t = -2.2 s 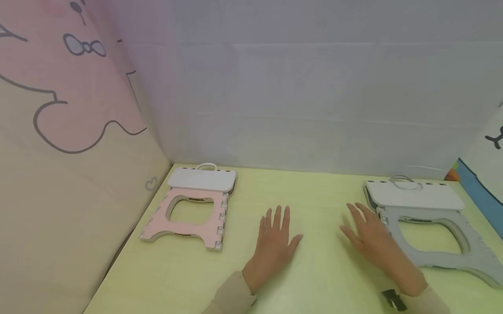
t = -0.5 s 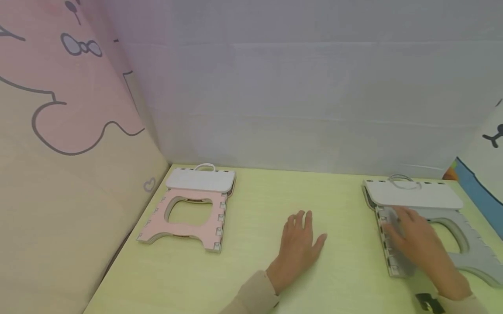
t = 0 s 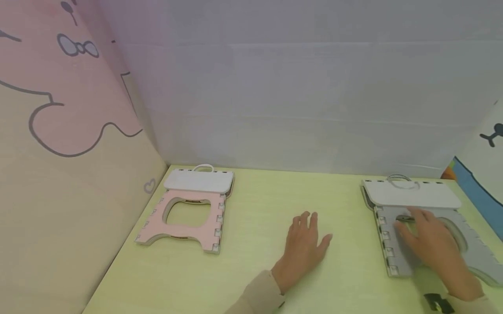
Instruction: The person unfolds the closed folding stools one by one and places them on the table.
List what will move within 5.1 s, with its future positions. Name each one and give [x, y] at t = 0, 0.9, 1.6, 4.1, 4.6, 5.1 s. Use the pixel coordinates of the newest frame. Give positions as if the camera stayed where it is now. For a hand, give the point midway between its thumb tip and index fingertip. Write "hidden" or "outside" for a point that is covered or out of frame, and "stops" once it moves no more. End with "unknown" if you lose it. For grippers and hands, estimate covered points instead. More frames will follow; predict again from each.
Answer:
left hand: [320, 224] [334, 226] [348, 231] [397, 262] [397, 259] [392, 258]
right hand: [402, 215] [432, 222] [449, 228] [473, 243] unknown

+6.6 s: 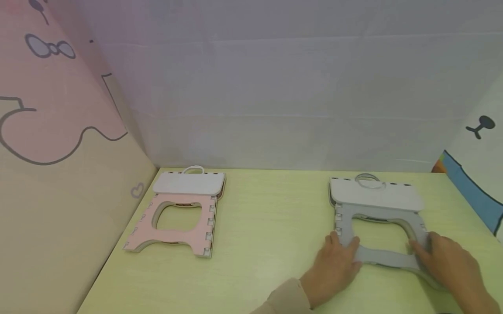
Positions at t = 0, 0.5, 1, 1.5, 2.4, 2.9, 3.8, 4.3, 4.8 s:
grey and white folding stool: [380, 216] [373, 217] [366, 218] [361, 219] [354, 221] [350, 224] [344, 228] stops
left hand: [359, 251] [350, 252] [340, 252] [331, 250] [317, 248] [311, 246] [298, 240] [294, 240] [290, 238]
right hand: [424, 250] [414, 252] [405, 247] [398, 249] [387, 254] [381, 260] [369, 274] [364, 277] [358, 279]

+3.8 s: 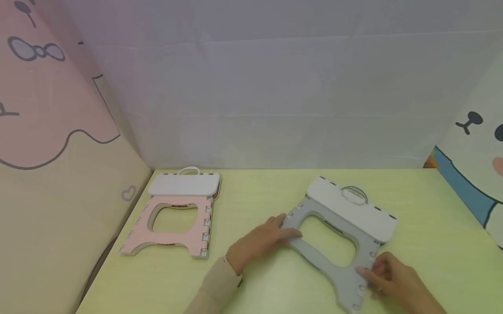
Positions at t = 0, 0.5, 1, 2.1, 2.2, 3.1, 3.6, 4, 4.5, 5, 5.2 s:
left hand: [294, 238] [290, 238] [286, 237] [291, 230] [292, 231] [305, 245] [313, 253] [321, 260] [328, 267] [333, 271] [335, 272]
right hand: [364, 269] [359, 273] [353, 274] [359, 265] [359, 262] [370, 229] [372, 216] [372, 210] [371, 206] stops

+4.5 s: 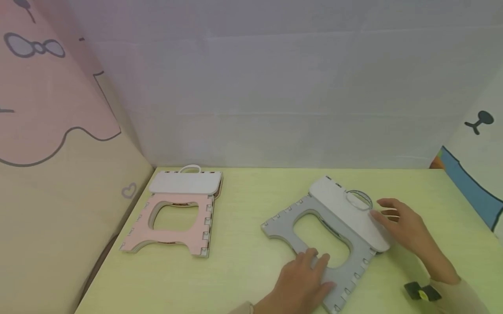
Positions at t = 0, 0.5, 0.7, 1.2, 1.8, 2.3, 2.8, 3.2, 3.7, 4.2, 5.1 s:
grey and white folding stool: [337, 223] [337, 223] [337, 223] [338, 222] [338, 222] [338, 221] [340, 220] [342, 217] [344, 214] [347, 212] [352, 206]
left hand: [330, 269] [335, 273] [336, 274] [339, 282] [340, 284] [337, 281] [335, 278] [333, 276] [330, 273] [329, 271] [328, 261]
right hand: [375, 207] [373, 206] [372, 204] [369, 203] [367, 200] [369, 201] [372, 201] [376, 199] [382, 195] [388, 193] [398, 185]

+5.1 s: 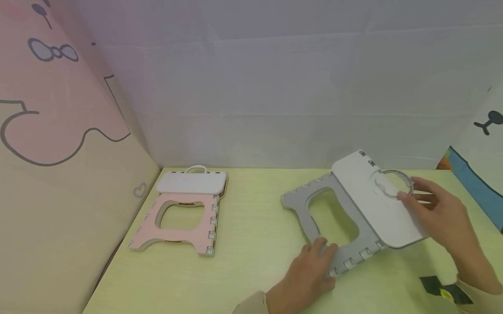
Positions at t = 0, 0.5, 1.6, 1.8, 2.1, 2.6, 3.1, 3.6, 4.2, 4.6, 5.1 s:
grey and white folding stool: [357, 207] [360, 205] [363, 201] [363, 201] [364, 201] [365, 199] [366, 197] [365, 196] [364, 195] [362, 195] [360, 194]
left hand: [333, 261] [333, 259] [335, 252] [336, 251] [337, 250] [341, 249] [342, 248] [343, 247] stops
right hand: [404, 186] [409, 182] [414, 179] [415, 179] [417, 178] [421, 176] [420, 175] [417, 172] [411, 169] [411, 168] [403, 168]

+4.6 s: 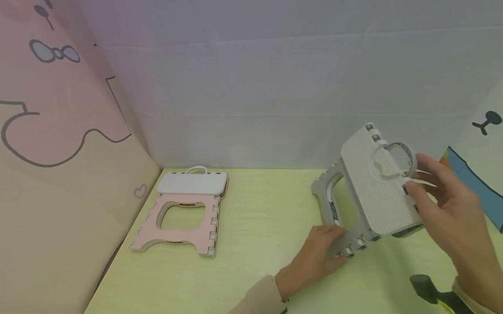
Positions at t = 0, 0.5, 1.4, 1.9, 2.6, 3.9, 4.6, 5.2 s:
grey and white folding stool: [363, 194] [361, 193] [355, 192] [353, 191] [349, 190] stops
right hand: [411, 167] [404, 167] [388, 168] [383, 168] [372, 169] [367, 172] [381, 180] [381, 191]

